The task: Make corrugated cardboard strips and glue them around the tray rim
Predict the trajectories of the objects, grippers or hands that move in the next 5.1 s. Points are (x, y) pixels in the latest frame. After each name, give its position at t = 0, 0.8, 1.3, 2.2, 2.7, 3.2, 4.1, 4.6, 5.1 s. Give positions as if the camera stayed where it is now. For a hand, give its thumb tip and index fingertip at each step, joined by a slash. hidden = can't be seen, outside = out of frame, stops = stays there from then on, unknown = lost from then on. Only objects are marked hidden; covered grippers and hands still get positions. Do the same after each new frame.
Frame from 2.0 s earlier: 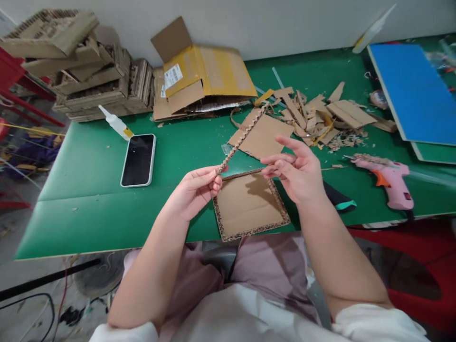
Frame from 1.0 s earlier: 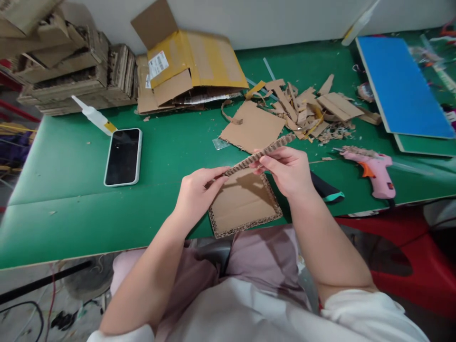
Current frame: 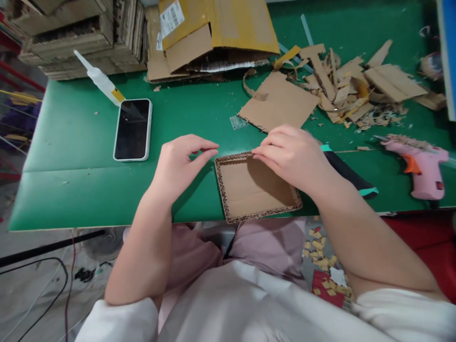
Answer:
left hand: (216, 151)/(220, 149) (222, 157)/(227, 159) (226, 159)/(231, 161) (226, 158)/(230, 161) (226, 157)/(230, 162) (228, 158)/(233, 159) (224, 155)/(228, 148) (224, 158)/(226, 159) (210, 150)/(213, 150)
right hand: (258, 152)/(254, 158) (255, 151)/(250, 158) (279, 150)/(272, 148) (278, 147)/(272, 152) (277, 148)/(273, 156) (295, 141)/(281, 140) (272, 154)/(259, 151) (249, 152)/(246, 156) (241, 157)/(235, 157)

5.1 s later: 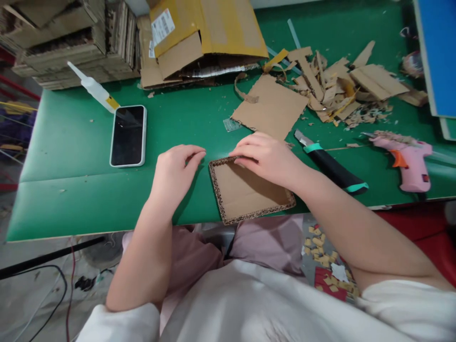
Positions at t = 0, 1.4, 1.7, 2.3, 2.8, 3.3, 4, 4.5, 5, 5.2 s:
narrow corrugated cardboard strip: (237, 158) (245, 155) (244, 156) (253, 151) (254, 153) (255, 151) (248, 152) stops
left hand: (204, 153)/(208, 153) (249, 189)/(232, 155) (248, 188)/(231, 155) (263, 187)/(247, 148) stops
right hand: (235, 159)/(229, 158) (266, 158)/(250, 156) (263, 159)/(250, 156) (280, 157)/(261, 147) (272, 159)/(257, 150) (278, 157)/(259, 144) (257, 169)/(249, 147) (258, 170)/(249, 146) unknown

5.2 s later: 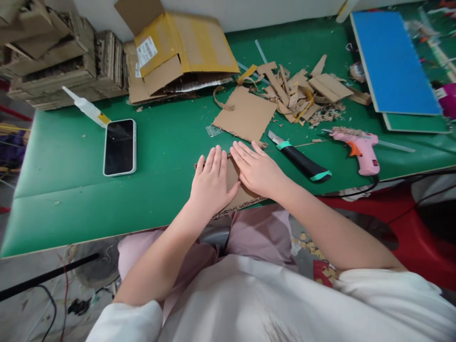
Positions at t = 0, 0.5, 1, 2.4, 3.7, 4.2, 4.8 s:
square cardboard tray: (232, 183) (232, 183) (232, 183) (234, 183) (245, 214) (239, 227) (252, 293)
left hand: (238, 181)/(225, 152) (217, 169)/(203, 138) (231, 177)/(224, 154) (212, 171)/(195, 147) (196, 204)/(206, 193) (208, 221)/(209, 217) (174, 244)/(191, 212)
right hand: (238, 170)/(229, 149) (258, 154)/(258, 123) (236, 172)/(233, 150) (251, 163)/(244, 139) (260, 173)/(250, 169) (279, 183)/(263, 160) (284, 225)/(270, 195)

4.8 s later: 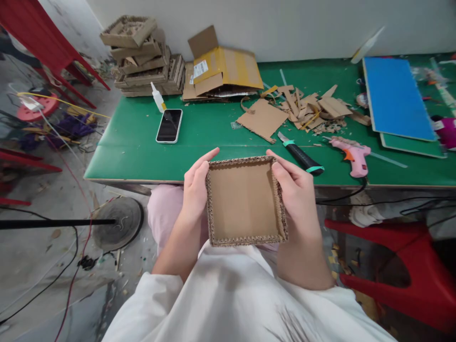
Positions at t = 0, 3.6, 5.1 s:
square cardboard tray: (244, 200) (262, 200) (263, 199)
left hand: (207, 161)/(218, 152) (260, 219)/(225, 166) (247, 206)/(226, 167)
right hand: (271, 163)/(266, 152) (310, 235)/(342, 215) (322, 239)/(352, 211)

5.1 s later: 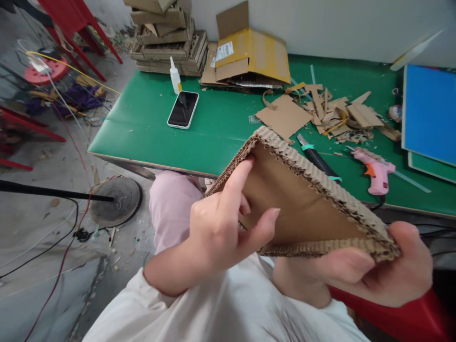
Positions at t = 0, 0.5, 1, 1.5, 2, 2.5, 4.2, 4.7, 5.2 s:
square cardboard tray: (289, 204) (288, 204) (277, 199) (243, 190) (246, 186) (256, 182) (245, 140) (257, 141) (253, 166)
left hand: (270, 209)/(255, 160) (271, 209)/(258, 157) (220, 177)/(217, 140) (215, 157)/(213, 141) (224, 153)/(227, 148) (233, 168)/(230, 148) (202, 162)/(196, 140) (221, 168)/(189, 132) (213, 167)/(196, 137)
right hand: (366, 264)/(418, 239) (355, 237)/(395, 208) (306, 200)/(325, 172) (272, 178)/(279, 154) (273, 174)/(285, 150) (281, 174)/(299, 147) (254, 201)/(296, 161) (268, 200)/(333, 170) (293, 194)/(304, 172)

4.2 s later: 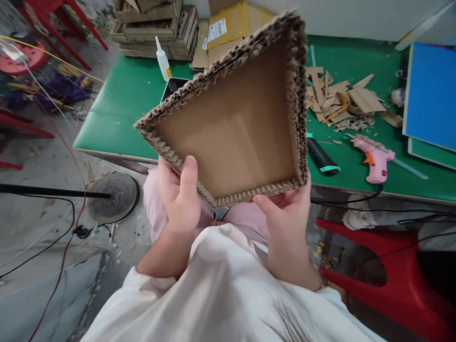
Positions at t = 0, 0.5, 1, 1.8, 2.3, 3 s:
square cardboard tray: (239, 128) (252, 129) (248, 158) (239, 180) (244, 186) (240, 179)
left hand: (190, 155)/(183, 130) (213, 161)/(177, 122) (204, 160)/(185, 127) (215, 160)/(209, 141) (224, 162)/(220, 150) (226, 163)/(214, 145)
right hand: (249, 195)/(294, 150) (265, 193)/(335, 159) (291, 186)/(303, 162) (266, 170)/(266, 157) (269, 166)/(268, 155) (267, 161)/(271, 147)

